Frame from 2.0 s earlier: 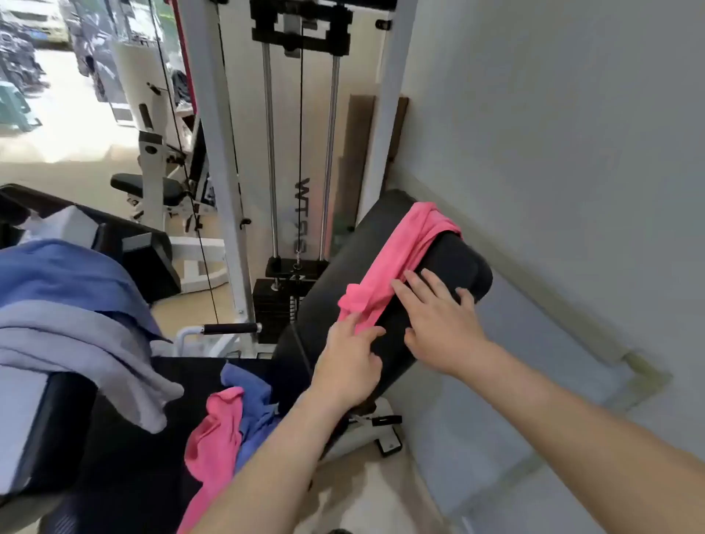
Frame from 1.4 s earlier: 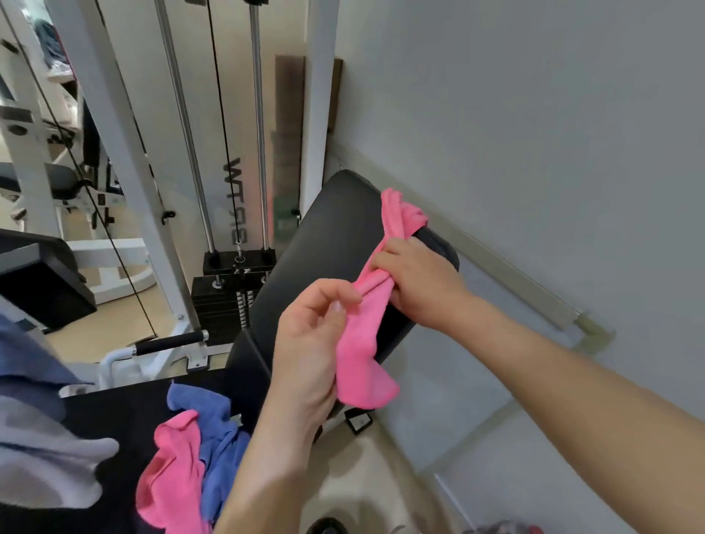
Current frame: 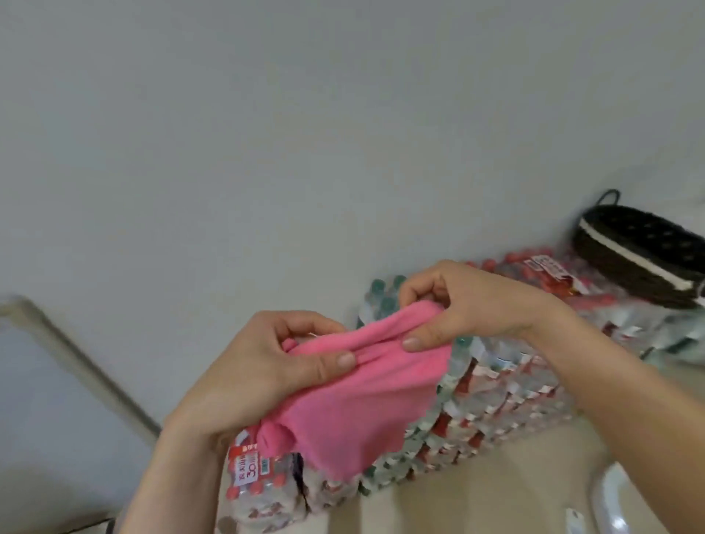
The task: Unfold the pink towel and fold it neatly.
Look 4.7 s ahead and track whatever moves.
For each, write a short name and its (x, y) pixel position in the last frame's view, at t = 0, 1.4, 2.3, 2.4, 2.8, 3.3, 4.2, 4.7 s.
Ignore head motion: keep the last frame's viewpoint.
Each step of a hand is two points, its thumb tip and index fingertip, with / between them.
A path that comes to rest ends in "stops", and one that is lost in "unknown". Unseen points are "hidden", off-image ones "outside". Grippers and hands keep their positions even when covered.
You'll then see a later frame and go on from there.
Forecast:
pink towel: (358, 396) (523, 241) (509, 289) (506, 288) (511, 287) (517, 276) (525, 276) (539, 269)
left hand: (367, 354)/(358, 347) (425, 280)/(433, 270) (511, 296)/(518, 297) (523, 290)/(531, 290) (571, 264)/(569, 252) (559, 250)/(554, 250) (582, 260)/(576, 252) (568, 258)/(552, 239)
right hand: (402, 349)/(406, 331) (626, 262)/(621, 257) (651, 275)/(637, 280) (661, 271)/(642, 278) (694, 270)/(660, 276) (604, 281)/(601, 282) (616, 283)/(615, 277) (607, 260)/(600, 262)

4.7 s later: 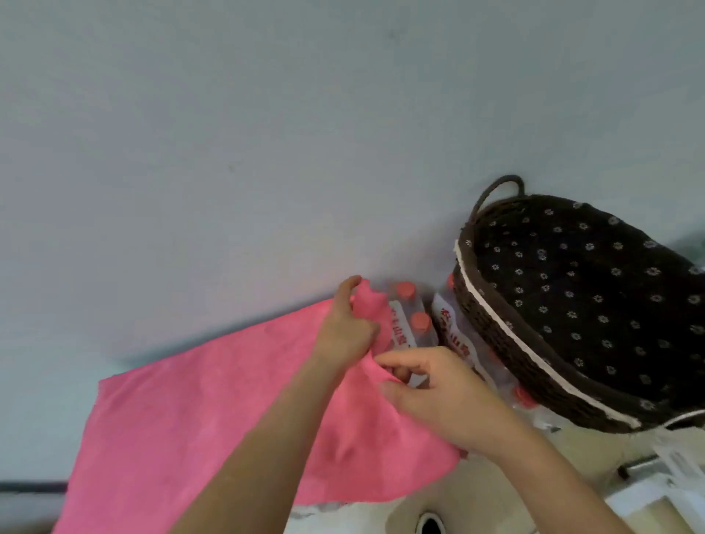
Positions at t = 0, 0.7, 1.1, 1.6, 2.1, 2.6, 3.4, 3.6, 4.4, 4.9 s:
pink towel: (242, 407) (148, 429) (155, 468) (161, 455) (79, 476) (5, 510) outside outside outside outside
left hand: (372, 331)/(369, 285) (47, 444)/(47, 385) (69, 453)/(87, 406) (73, 415)/(68, 405) (22, 416)/(31, 405) outside outside outside outside outside
right hand: (379, 379)/(374, 377) outside (99, 394)/(91, 388) (117, 376)/(117, 374) (55, 388)/(40, 393) outside (81, 363)/(90, 340) (49, 320)/(86, 294) (30, 267)/(26, 246) (64, 275)/(37, 266)

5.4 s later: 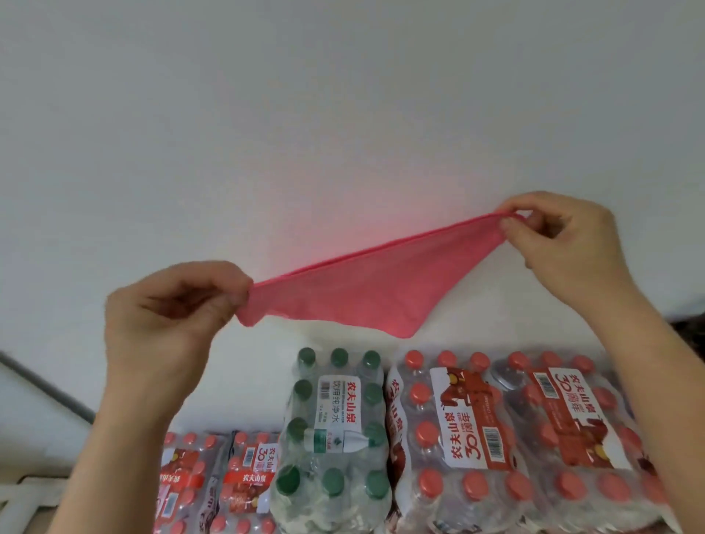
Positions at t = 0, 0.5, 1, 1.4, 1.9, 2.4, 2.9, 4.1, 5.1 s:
pink towel: (380, 284) (419, 411) (469, 448) (572, 439) (675, 400) (499, 441) (541, 452) (548, 393) outside
left hand: (244, 297)/(247, 289) (384, 514)/(399, 511) outside (616, 533)/(622, 517) (666, 516)/(647, 525) (411, 488)/(438, 441) (491, 386)/(491, 384) (524, 361)/(488, 378) outside/(663, 350)
right hand: (506, 223)/(494, 218) (528, 416)/(527, 415) (544, 373)/(536, 356) (626, 340)/(619, 330) (679, 250)/(682, 242) (450, 332)/(453, 332) (480, 374)/(476, 366) (558, 321)/(551, 317) outside

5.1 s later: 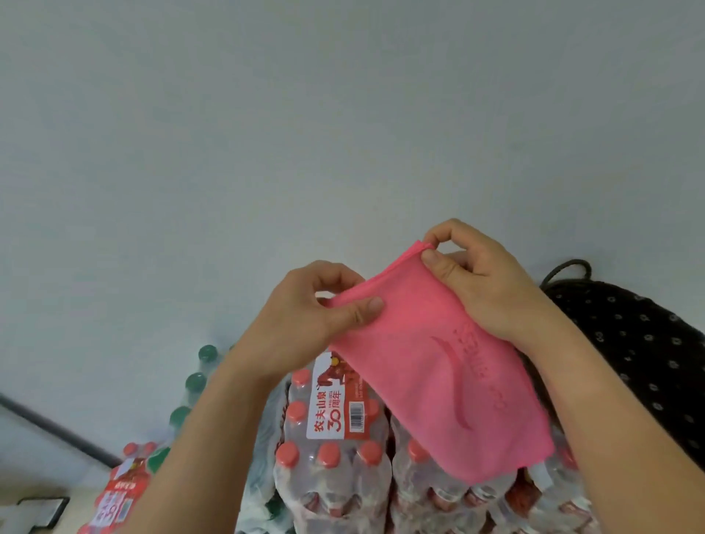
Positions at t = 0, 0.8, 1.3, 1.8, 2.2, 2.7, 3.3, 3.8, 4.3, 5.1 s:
pink towel: (446, 369) (273, 364) (287, 401) (265, 398) (258, 401) (261, 402) (262, 400) (264, 398) (271, 398) (324, 358)
left hand: (386, 299)/(371, 296) (200, 319)/(216, 312) (202, 395)/(217, 367) (190, 391)/(198, 360) (337, 419)/(334, 414) (348, 439)/(362, 411) (349, 367)/(339, 343) (336, 371)/(338, 351) (337, 436)/(343, 401) (346, 380)/(363, 362)
right hand: (420, 249)/(421, 255) (324, 359)/(334, 361) (342, 364)/(355, 343) (332, 378)/(339, 361) (353, 406)/(352, 387) (364, 429)/(350, 401) (357, 399)/(338, 383) (351, 376)/(345, 364) (345, 377)/(353, 370) (374, 317)/(374, 295)

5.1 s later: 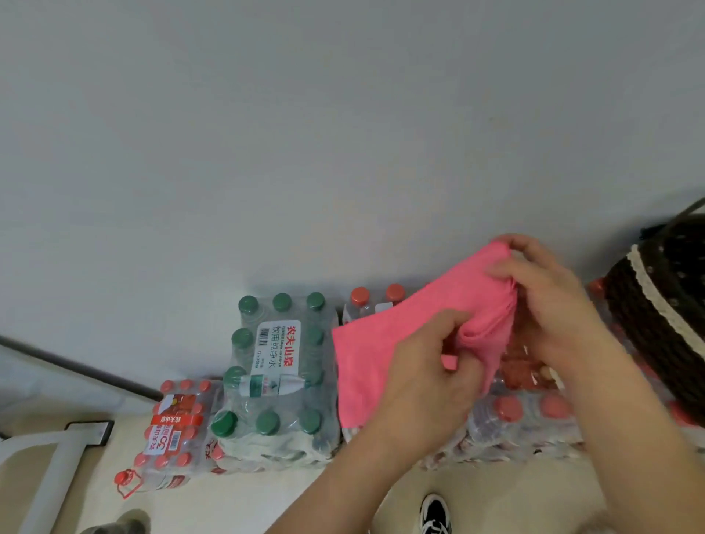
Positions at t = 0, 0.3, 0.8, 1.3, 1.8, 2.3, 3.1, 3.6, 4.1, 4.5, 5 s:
pink towel: (424, 325) (429, 279) (318, 352) (318, 353) (326, 326) (355, 345) (399, 356) (412, 317) (389, 294) (394, 366) (398, 362)
left hand: (465, 356)/(491, 336) (440, 326)/(428, 285) (220, 388)/(217, 380) (222, 365)/(231, 338) (364, 385)/(383, 346) (346, 408)/(348, 366) (384, 332)/(368, 284) (398, 281)/(381, 270) (378, 342)/(381, 330) (374, 424)/(381, 405) (375, 355)/(375, 348)
right hand: (481, 271)/(485, 245) (407, 198)/(405, 156) (270, 344)/(265, 310) (261, 377)/(275, 332) (349, 315)/(346, 324) (386, 325)/(396, 301) (396, 338)/(375, 291) (430, 320)/(422, 302) (433, 334)/(422, 323) (430, 415)/(412, 401) (416, 350)/(408, 339)

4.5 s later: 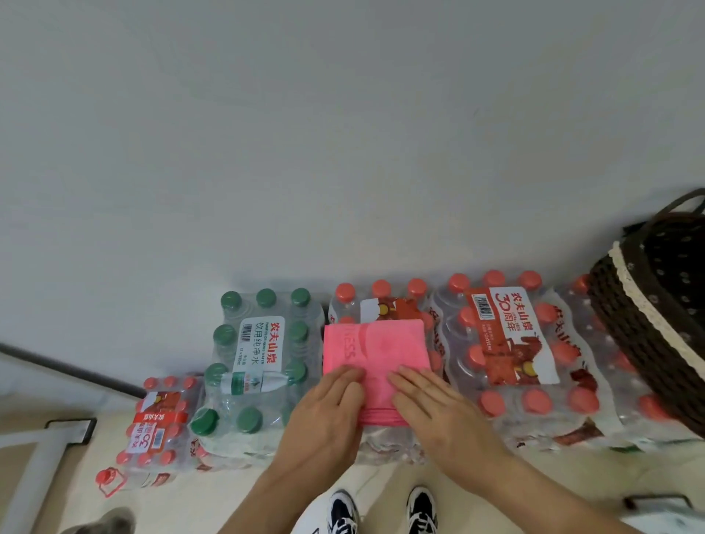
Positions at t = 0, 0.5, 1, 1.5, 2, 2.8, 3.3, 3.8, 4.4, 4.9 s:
pink towel: (377, 363) (381, 360) (372, 351) (370, 352) (368, 331) (701, 257) outside (701, 278) (685, 267) outside
left hand: (356, 422)/(363, 403) (358, 353)/(358, 346) (354, 328)/(343, 328) (355, 390)/(358, 340) (343, 343)/(343, 322) (667, 255)/(691, 230) (704, 294)/outside (672, 298)/(671, 272) (676, 293)/(688, 268) (685, 278)/(684, 257)
right hand: (412, 412)/(395, 398) (399, 348)/(391, 337) (390, 323)/(393, 319) (392, 356)/(391, 336) (395, 336)/(388, 324) outside outside outside outside outside

